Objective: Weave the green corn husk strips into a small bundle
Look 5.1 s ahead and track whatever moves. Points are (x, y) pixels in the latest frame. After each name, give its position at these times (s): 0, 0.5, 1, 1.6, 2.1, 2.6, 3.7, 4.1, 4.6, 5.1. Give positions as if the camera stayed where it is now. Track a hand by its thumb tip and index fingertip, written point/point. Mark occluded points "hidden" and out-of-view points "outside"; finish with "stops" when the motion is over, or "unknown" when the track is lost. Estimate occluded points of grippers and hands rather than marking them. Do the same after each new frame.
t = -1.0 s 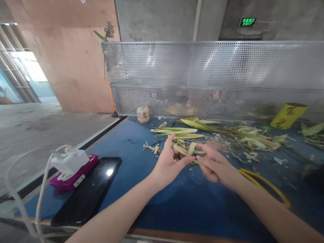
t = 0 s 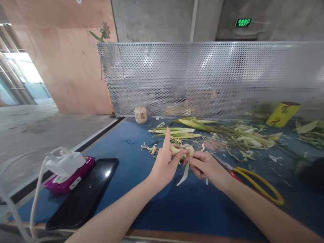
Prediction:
green corn husk strip bundle: (187, 154) (189, 152) (188, 151) (192, 154) (193, 154) (195, 153) (184, 152) (182, 152) (184, 152) (187, 151)
left hand: (184, 150)/(167, 128) (183, 149)/(167, 133) (184, 150)/(168, 132) (184, 149)/(169, 128) (191, 156)/(171, 135) (169, 142)/(157, 127) (188, 152)/(172, 139) (185, 155)/(172, 139) (186, 156)/(174, 138) (191, 154)/(172, 137)
right hand: (185, 156)/(186, 165) (186, 150)/(187, 152) (189, 149)/(190, 154) (195, 144)/(197, 153) (192, 147)/(190, 151) (196, 148)/(190, 150) (191, 161)/(184, 165) (191, 160)/(186, 159) (192, 154)/(191, 156) (188, 151)/(191, 151)

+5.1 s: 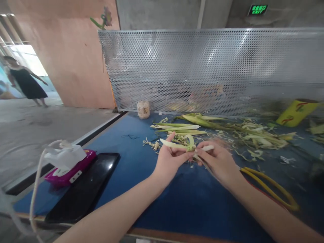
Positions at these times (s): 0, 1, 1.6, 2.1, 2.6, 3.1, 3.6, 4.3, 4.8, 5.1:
green corn husk strip bundle: (192, 148) (188, 153) (191, 152) (193, 153) (192, 152) (186, 152) (193, 155) (190, 153) (190, 157) (191, 158)
left hand: (197, 152)/(176, 133) (191, 163)/(181, 139) (191, 153)/(181, 138) (191, 151)/(184, 138) (192, 152)/(181, 136) (185, 151)/(177, 135) (194, 157)/(188, 141) (188, 154)/(182, 142) (192, 161)/(186, 144) (192, 163)/(188, 144)
right hand: (194, 148)/(196, 148) (197, 162)/(192, 164) (192, 155)/(197, 152) (191, 153)/(196, 158) (191, 152)/(198, 165) (195, 160)/(189, 161) (199, 150)/(200, 156) (199, 153)/(195, 153) (198, 156)/(198, 161) (196, 159)/(199, 166)

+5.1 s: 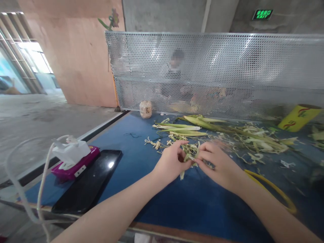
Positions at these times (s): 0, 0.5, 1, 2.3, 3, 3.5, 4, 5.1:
green corn husk strip bundle: (192, 157) (192, 157) (198, 159) (195, 155) (199, 152) (193, 162) (191, 164) (191, 159)
left hand: (193, 162)/(189, 144) (192, 166)/(195, 149) (195, 169)/(202, 154) (189, 150)/(187, 130) (178, 140)/(174, 128) (195, 155)/(186, 132) (187, 143)/(177, 126) (194, 165)/(190, 133)
right hand: (197, 158)/(200, 166) (195, 160)/(198, 166) (190, 162)/(199, 143) (196, 152)/(189, 150) (199, 147)/(200, 153) (189, 161)/(189, 168) (188, 159)/(194, 172) (193, 164)/(186, 154)

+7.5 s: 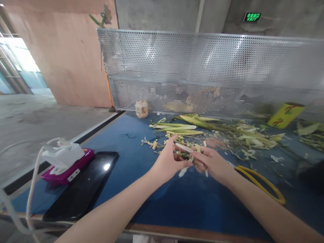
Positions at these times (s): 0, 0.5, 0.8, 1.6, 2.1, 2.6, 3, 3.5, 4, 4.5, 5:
left hand: (194, 164)/(177, 135) (193, 154)/(178, 132) (189, 151)/(176, 130) (190, 159)/(182, 133) (192, 161)/(188, 135) (194, 160)/(187, 139) (197, 162)/(189, 138) (198, 165)/(185, 132) (191, 149)/(181, 133) (189, 152)/(175, 127) (196, 163)/(177, 136)
right hand: (190, 151)/(195, 157) (190, 155)/(194, 160) (192, 153)/(195, 157) (194, 156)/(193, 149) (193, 156)/(192, 147) (197, 154)/(194, 145) (191, 154)/(190, 156) (195, 151)/(201, 157) (195, 145)/(194, 150) (191, 152)/(185, 150) (191, 154)/(192, 156)

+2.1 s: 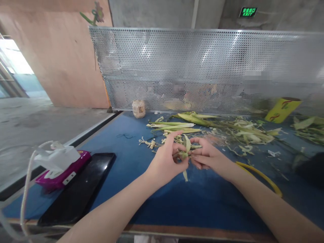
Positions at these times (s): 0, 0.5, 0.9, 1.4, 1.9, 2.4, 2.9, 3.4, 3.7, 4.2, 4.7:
green corn husk strip bundle: (187, 153) (185, 154) (188, 156) (191, 156) (188, 151) (189, 150) (188, 150) (191, 150) stops
left hand: (189, 160)/(184, 133) (190, 158)/(184, 138) (194, 160)/(186, 136) (195, 163)/(182, 130) (187, 147)/(178, 132) (186, 150)/(171, 125) (192, 161)/(174, 135) (195, 163)/(178, 137) (196, 168)/(177, 139) (188, 151)/(175, 128) (185, 145)/(169, 124)
right hand: (190, 154)/(189, 145) (193, 152)/(191, 143) (188, 153)/(187, 154) (192, 149)/(198, 155) (192, 143)/(191, 148) (188, 151)/(182, 149) (187, 152)/(189, 155) (189, 147)/(192, 153) (190, 147)/(195, 154) (185, 154)/(188, 162) (189, 148)/(189, 158)

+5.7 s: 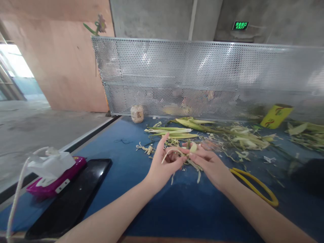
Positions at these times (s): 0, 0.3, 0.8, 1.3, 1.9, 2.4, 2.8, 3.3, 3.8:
green corn husk strip bundle: (189, 153) (187, 154) (185, 156) (180, 157) (183, 157) (181, 157) (185, 166) (184, 165) (183, 158)
left hand: (189, 157)/(170, 132) (189, 158)/(175, 138) (189, 164)/(180, 139) (183, 155)/(171, 137) (186, 161)/(180, 142) (188, 165)/(179, 140) (193, 176)/(193, 153) (189, 173)/(190, 153) (181, 157)/(175, 134)
right hand: (187, 155)/(181, 156) (188, 154)/(182, 155) (188, 153)/(184, 154) (181, 159)/(181, 159) (185, 167)/(187, 175) (186, 166)/(193, 172) (191, 176)/(199, 180) (191, 175)/(199, 181) (190, 158)/(186, 155)

